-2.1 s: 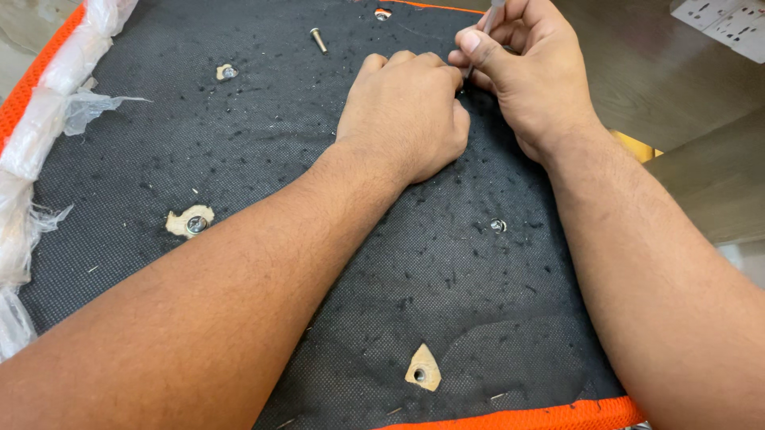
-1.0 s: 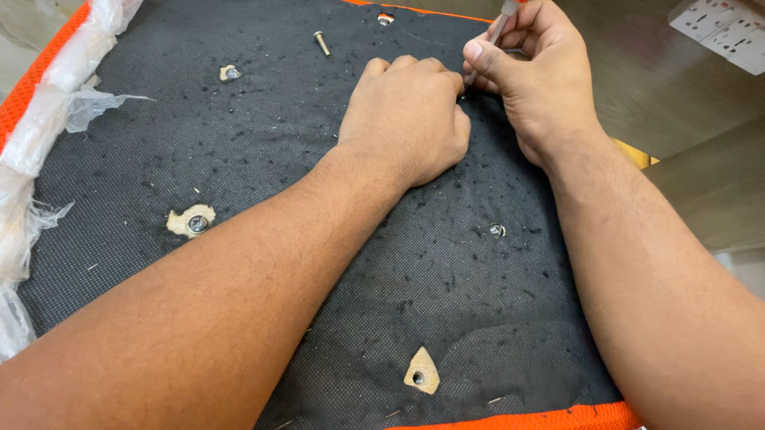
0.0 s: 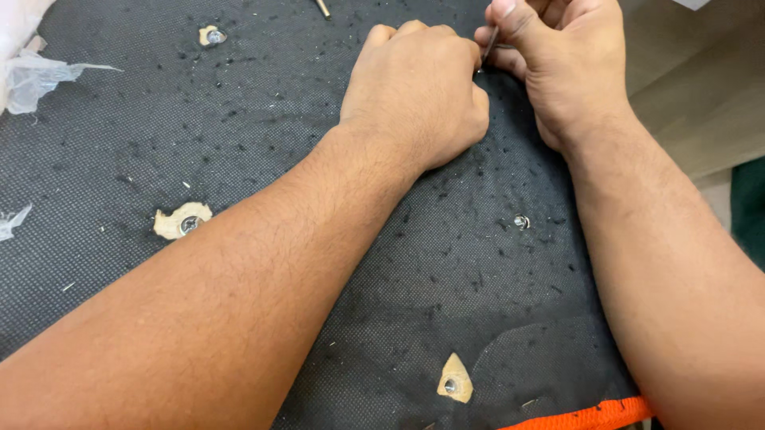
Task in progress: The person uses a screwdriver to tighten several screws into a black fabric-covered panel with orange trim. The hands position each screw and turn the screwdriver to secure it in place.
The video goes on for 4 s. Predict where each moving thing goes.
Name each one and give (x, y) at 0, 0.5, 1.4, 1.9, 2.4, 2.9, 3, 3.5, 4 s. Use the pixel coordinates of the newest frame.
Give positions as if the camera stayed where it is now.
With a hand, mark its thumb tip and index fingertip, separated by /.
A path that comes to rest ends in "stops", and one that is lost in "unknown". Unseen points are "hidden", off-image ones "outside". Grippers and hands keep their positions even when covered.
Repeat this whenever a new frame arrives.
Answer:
screwdriver with red and black handle: (491, 42) outside outside outside outside (535, 2) outside outside outside
left hand: (463, 86)/(462, 76) (470, 94)/(473, 81) (467, 103)/(473, 91) (464, 102)/(467, 88) (464, 99)/(470, 83) (457, 98)/(464, 77) (458, 96)/(464, 79) (450, 97)/(454, 81) (449, 101)/(452, 84)
right hand: outside/(501, 9) (514, 11)/(523, 9) (519, 27)/(510, 9) (510, 35)/(514, 19) (522, 14)/(520, 5) (515, 11)/(521, 5) (514, 7)/(530, 3) (501, 16)/(516, 10) (490, 21)/(499, 21)

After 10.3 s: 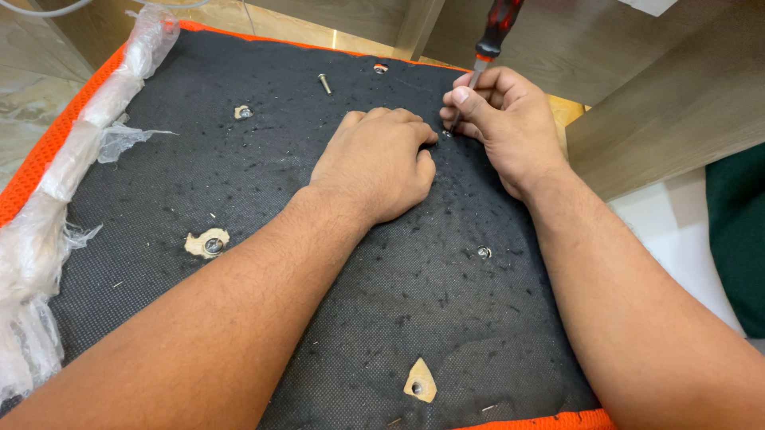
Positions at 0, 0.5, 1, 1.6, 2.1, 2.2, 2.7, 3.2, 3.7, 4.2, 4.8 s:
screwdriver with red and black handle: (485, 55) (485, 57) (484, 58) (489, 54) (490, 58) (489, 59) (491, 59) (495, 61) (482, 54) (493, 51) (536, 46)
left hand: (424, 154)/(428, 138) (423, 154)/(427, 139) (422, 155)/(426, 141) (420, 154)/(426, 141) (422, 155)/(427, 142) (422, 155)/(427, 140) (421, 156)/(425, 140) (422, 157)/(427, 142) (421, 157)/(426, 143) (425, 157)/(431, 141) (445, 156)/(451, 139)
right hand: (461, 90)/(461, 88) (459, 93)/(467, 86) (460, 93)/(457, 88) (464, 90)/(458, 80) (461, 91)/(459, 86) (459, 93)/(463, 90) (458, 92)/(463, 88) (464, 93)/(460, 86) (465, 91)/(456, 82) (475, 85)/(467, 73) (506, 78)/(499, 75)

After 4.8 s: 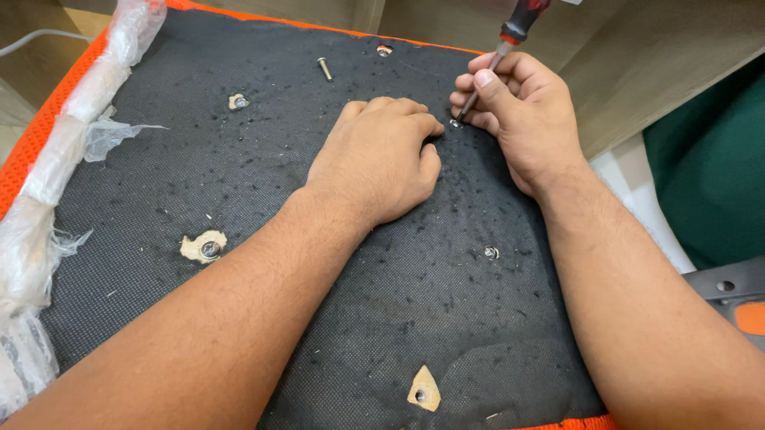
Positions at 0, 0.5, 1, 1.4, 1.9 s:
screwdriver with red and black handle: (509, 38) (501, 42) (509, 54) (515, 59) (532, 67)
left hand: (429, 149)/(433, 132) (414, 149)/(422, 135) (407, 152)/(415, 139) (404, 155)/(412, 139) (400, 154)/(412, 143)
right hand: (482, 70)/(475, 68) (471, 72)/(470, 72) (470, 89)/(471, 87) (473, 90)/(462, 86) (479, 85)/(474, 95)

